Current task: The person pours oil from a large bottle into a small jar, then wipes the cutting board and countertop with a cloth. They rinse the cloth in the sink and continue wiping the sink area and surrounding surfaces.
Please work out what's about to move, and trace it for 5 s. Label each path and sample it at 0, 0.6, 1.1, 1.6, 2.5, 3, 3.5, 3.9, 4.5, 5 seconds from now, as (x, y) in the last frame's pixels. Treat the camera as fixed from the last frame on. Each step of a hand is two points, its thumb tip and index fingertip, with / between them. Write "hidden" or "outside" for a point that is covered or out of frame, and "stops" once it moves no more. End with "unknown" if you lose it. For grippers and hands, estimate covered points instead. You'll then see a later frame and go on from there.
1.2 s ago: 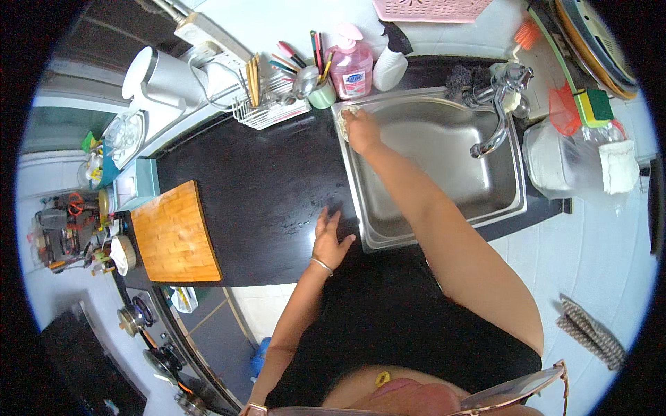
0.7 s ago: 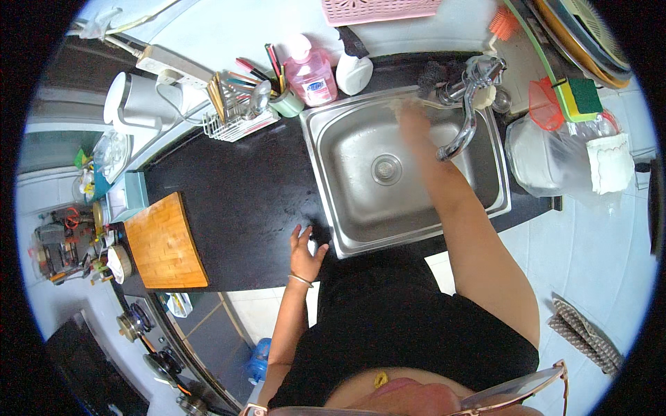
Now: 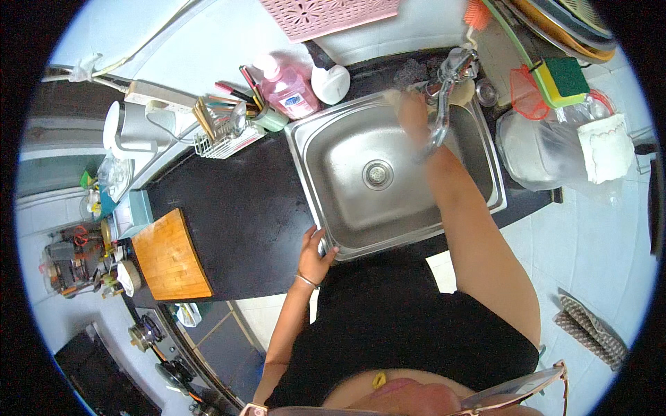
off-white cleaning cloth: (398, 100) (460, 102) (465, 101) (489, 202) (493, 141) (496, 196) (534, 196) (532, 207) (409, 217) (291, 248)
left hand: (337, 248)/(325, 227) (338, 246)/(330, 225) (335, 244)/(325, 223) (337, 254)/(330, 233) (348, 269)/(343, 249) (358, 288)/(356, 269) (406, 279)/(403, 259) (406, 275)/(400, 256) (356, 304)/(343, 290) (314, 326)/(301, 316)
right hand: (408, 102)/(407, 96) (449, 108)/(455, 98) (459, 112)/(462, 105) (491, 191)/(496, 189) (485, 145)/(489, 140) (488, 199)/(496, 196) (532, 195)/(537, 193) (533, 212)/(536, 209) (414, 224)/(414, 212) (306, 263)/(291, 256)

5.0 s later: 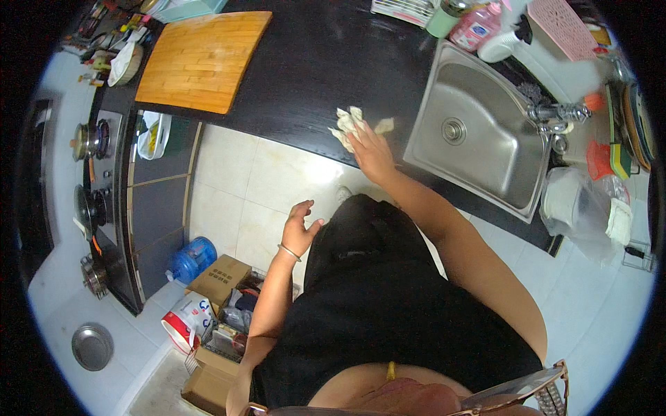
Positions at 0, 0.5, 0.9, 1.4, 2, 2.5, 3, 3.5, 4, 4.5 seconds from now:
off-white cleaning cloth: (356, 127) (327, 121) (429, 63) (336, 18) (297, 24) (277, 122) (262, 95) (408, 108) (452, 77) (422, 61)
left hand: (322, 222)/(313, 202) (300, 220)/(291, 201) (298, 198)/(288, 179) (289, 179)/(275, 163) (287, 173)/(272, 160) (266, 174)/(253, 156) (255, 213)/(242, 200) (249, 213)/(235, 201) (257, 186)/(245, 169) (249, 204)/(237, 191)
right hand: (357, 151)/(349, 134) (336, 137)/(326, 127) (426, 72)/(435, 60) (333, 32)/(328, 22) (305, 35)/(294, 26) (289, 124)/(279, 124) (262, 113)/(255, 105) (405, 113)/(407, 105) (469, 65)/(464, 63) (446, 63)/(443, 65)

